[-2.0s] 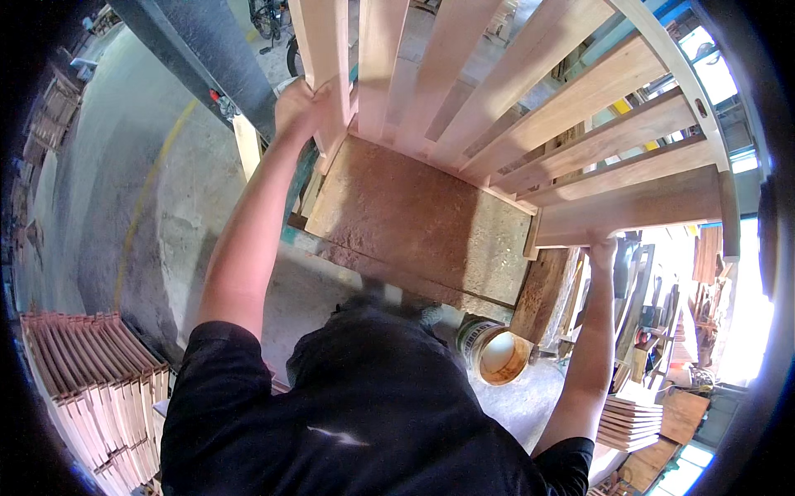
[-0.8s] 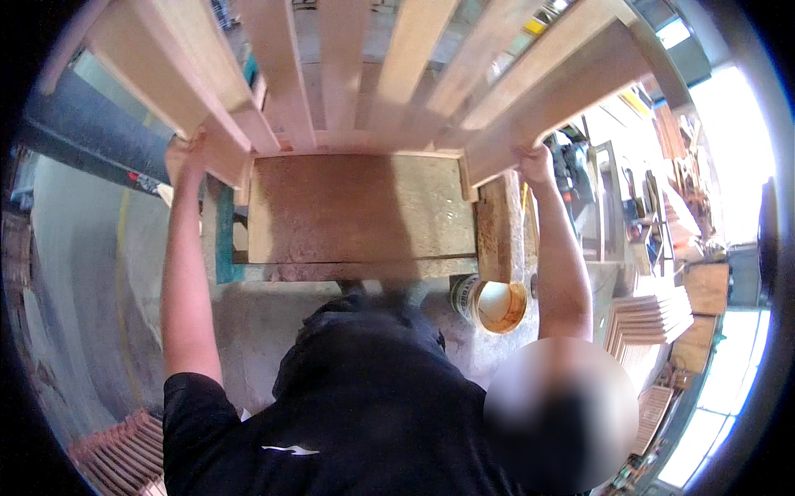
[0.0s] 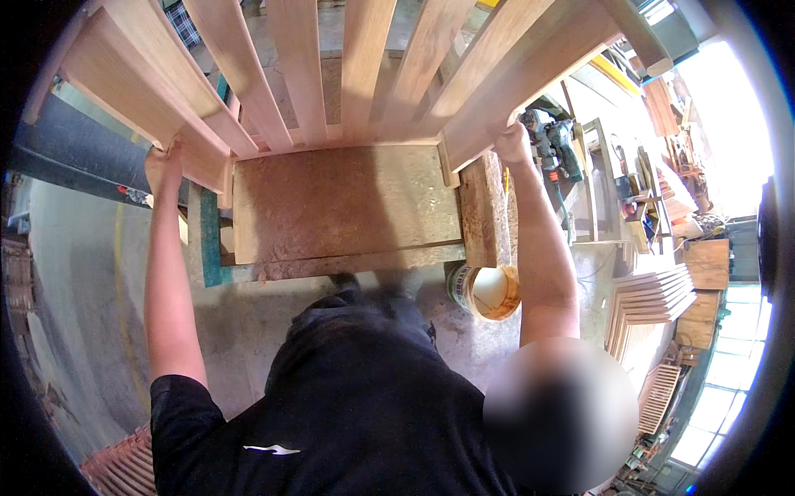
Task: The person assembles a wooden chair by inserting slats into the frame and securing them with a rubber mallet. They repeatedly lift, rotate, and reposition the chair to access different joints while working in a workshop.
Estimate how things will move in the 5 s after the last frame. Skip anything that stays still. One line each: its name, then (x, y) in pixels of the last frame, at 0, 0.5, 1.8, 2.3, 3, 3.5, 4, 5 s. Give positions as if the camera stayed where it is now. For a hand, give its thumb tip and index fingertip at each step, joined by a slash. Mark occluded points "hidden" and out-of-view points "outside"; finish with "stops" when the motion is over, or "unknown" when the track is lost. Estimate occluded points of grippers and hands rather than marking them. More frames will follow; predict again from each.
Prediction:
slatted wooden chair frame: (333, 52) (338, 55) (338, 55) (336, 56) (334, 59) (328, 57) (312, 57) (319, 44)
yellow-handled small brush: (506, 182) (506, 182) (506, 182) (506, 182) (506, 182) (506, 182) (502, 190) (546, 57)
left hand: (181, 135)/(171, 149) (183, 136)/(177, 144) (185, 132)/(178, 147) (184, 131)/(179, 143) (183, 134)/(176, 146) (178, 141)/(171, 149) (168, 136)/(163, 141) (184, 138)/(187, 136)
right hand: (485, 126)/(487, 128) (489, 128)/(489, 127) (495, 126)/(496, 124) (495, 126)/(494, 125) (493, 125)/(493, 121) (493, 149)/(492, 148) (496, 214)/(501, 218) (559, 132)/(558, 112)

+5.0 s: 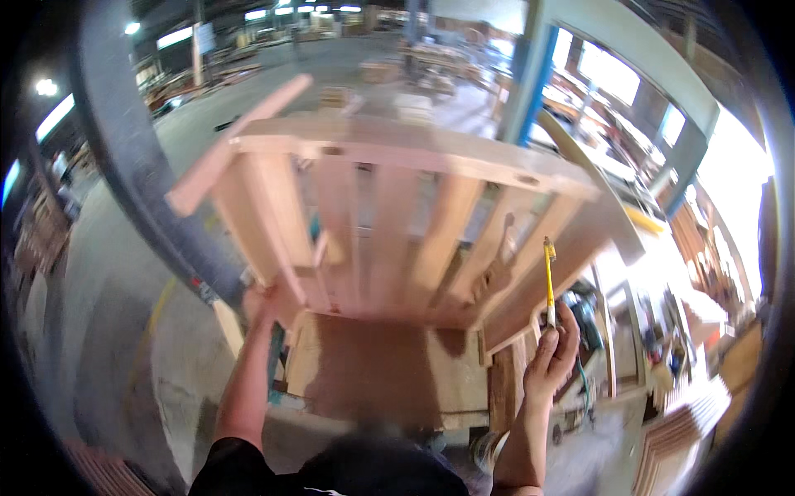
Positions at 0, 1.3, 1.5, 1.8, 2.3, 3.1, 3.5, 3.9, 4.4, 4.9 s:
slatted wooden chair frame: (395, 236) (397, 210) (391, 212) (391, 214) (387, 213) (403, 229) (397, 225) (407, 233) (404, 232) (393, 227)
yellow-handled small brush: (549, 283) (260, 157) (264, 165) (269, 175) (272, 169) (577, 235) (569, 238) (627, 173) (610, 174) (570, 371)
left hand: (274, 279)/(276, 277) (294, 286)/(287, 294) (293, 285)/(284, 293) (289, 284)/(281, 292) (284, 281)/(279, 294) (274, 277)/(264, 284) (273, 278)/(263, 285) (274, 279)/(264, 287) (274, 281)/(263, 287) (269, 279)/(258, 283)
right hand: (558, 329)/(560, 313) (292, 184)/(291, 192) (292, 198)/(293, 201) (291, 210)/(292, 218) (302, 211)/(301, 214) (558, 267)/(547, 263) (569, 273)/(563, 271) (646, 179)/(643, 176) (626, 158)/(634, 161) (677, 207)/(679, 205)

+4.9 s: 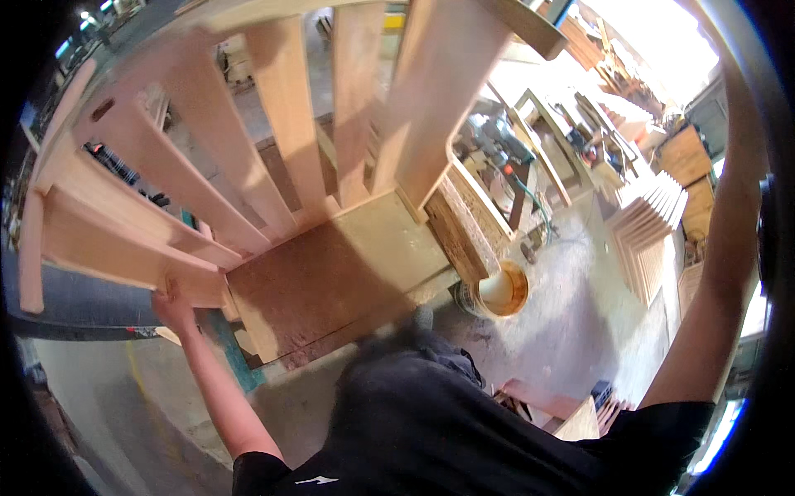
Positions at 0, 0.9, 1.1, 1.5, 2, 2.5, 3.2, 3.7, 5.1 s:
slatted wooden chair frame: (248, 136) (312, 154) (312, 154) (312, 154) (312, 154) (312, 154) (274, 135) (279, 134) (267, 184)
yellow-handled small brush: (519, 191) (507, 305) (494, 300) (469, 292) (497, 301) (545, 314) (505, 180) (477, 165) hidden
left hand: (170, 274)/(166, 286) (502, 271)/(498, 242) (490, 268)/(482, 248) (479, 271)/(472, 260) (477, 275)/(480, 266) (430, 301)/(402, 275) (181, 280)/(168, 282) (200, 285)/(189, 282) (138, 280)/(136, 285)
right hand: outside (514, 312)/(509, 313) (498, 304)/(494, 306) (472, 295)/(466, 300) (493, 300)/(490, 304) (528, 325)/(526, 325) (475, 178)/(485, 167) (448, 160)/(457, 154) (445, 83)/(462, 90)

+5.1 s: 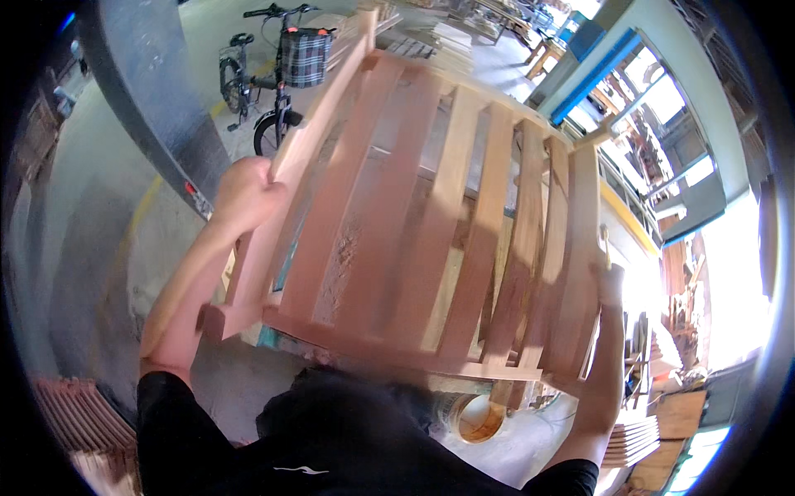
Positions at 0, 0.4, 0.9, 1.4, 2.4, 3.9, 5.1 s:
slatted wooden chair frame: (441, 223) (434, 222) (435, 214) (446, 224) (419, 293) (417, 328) (430, 268)
yellow-handled small brush: hidden (590, 235) (586, 235) (572, 269) (500, 385) (266, 383) (399, 431)
left hand: (276, 183)/(266, 182) (298, 164)/(287, 163) (310, 162)/(299, 163) (293, 163)/(280, 165) (202, 292)/(251, 277) (257, 323)/(253, 324) (220, 257)/(219, 278)
right hand: (593, 260)/(597, 272) (581, 246)/(588, 255) (584, 244)/(591, 259) (603, 270)/(610, 285) (493, 412)/(485, 404) (267, 426)/(273, 408) (381, 452)/(387, 442)

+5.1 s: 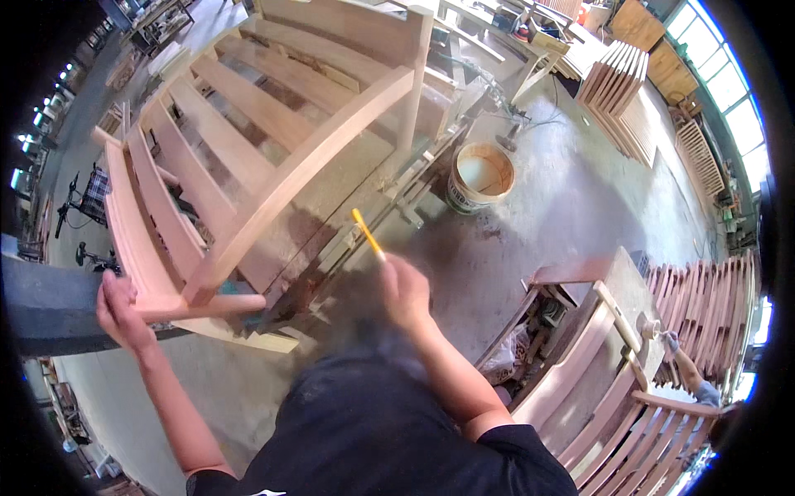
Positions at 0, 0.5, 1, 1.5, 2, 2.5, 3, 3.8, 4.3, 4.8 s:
slatted wooden chair frame: (236, 143) (254, 128) (247, 129) (228, 92) (175, 32) (172, 35) (157, 37) (143, 54) (142, 54) (130, 48)
yellow-handled small brush: (369, 236) (471, 96) (433, 78) (475, 32) outside (435, 37) (268, 109) (200, 140) (167, 160) (170, 153)
left hand: (105, 277)/(123, 292) (96, 313)/(116, 317) (234, 312)/(213, 312) (193, 299)/(183, 300) (84, 217)/(87, 229) (59, 179)/(57, 186) (55, 152)/(52, 159) (51, 165)/(42, 186) (51, 169)/(43, 192) (53, 153)/(47, 169)
right hand: (384, 267)/(384, 255) (477, 119)/(470, 129) (418, 93)/(406, 95) (452, 33)/(435, 36) outside (436, 42)/(428, 60) (284, 116)/(284, 123) (183, 164)/(188, 170) (174, 159)/(178, 167) (182, 151)/(190, 157)

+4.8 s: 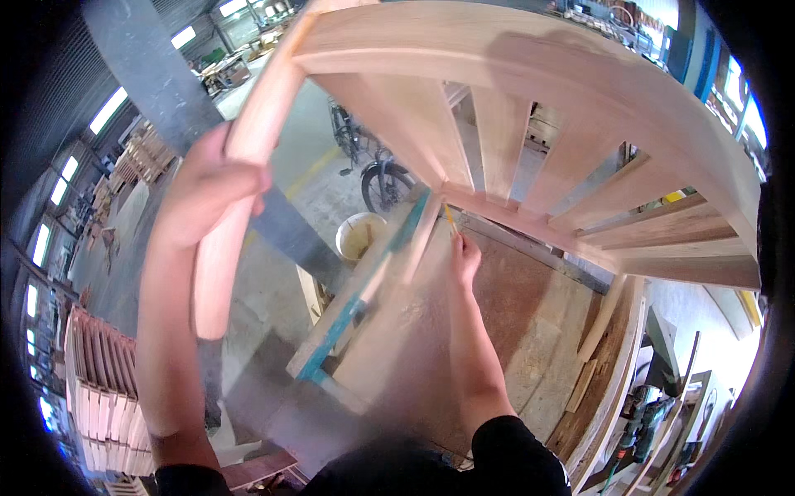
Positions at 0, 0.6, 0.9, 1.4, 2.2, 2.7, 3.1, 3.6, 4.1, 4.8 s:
slatted wooden chair frame: (528, 155) (589, 181) (595, 174) (598, 178) (589, 187) (593, 266) (460, 465) (422, 434) (431, 434) (429, 433)
yellow-handled small brush: (450, 219) (542, 352) (630, 426) (751, 319) (611, 426) hidden hidden hidden hidden hidden
left hand: (266, 170)/(269, 137) (280, 119)/(292, 104) (284, 114)/(292, 103) (276, 133)/(283, 118) (263, 140)/(278, 122) (239, 238)/(243, 209) (251, 403)/(247, 385) (269, 394)/(275, 381) (301, 421)/(306, 417) (409, 437)/(400, 406)
right hand: (456, 236)/(454, 248) (534, 389)/(538, 383) (600, 452)/(598, 448) (721, 354)/(703, 348) (599, 443)/(599, 443) (629, 477)/(621, 475) unknown

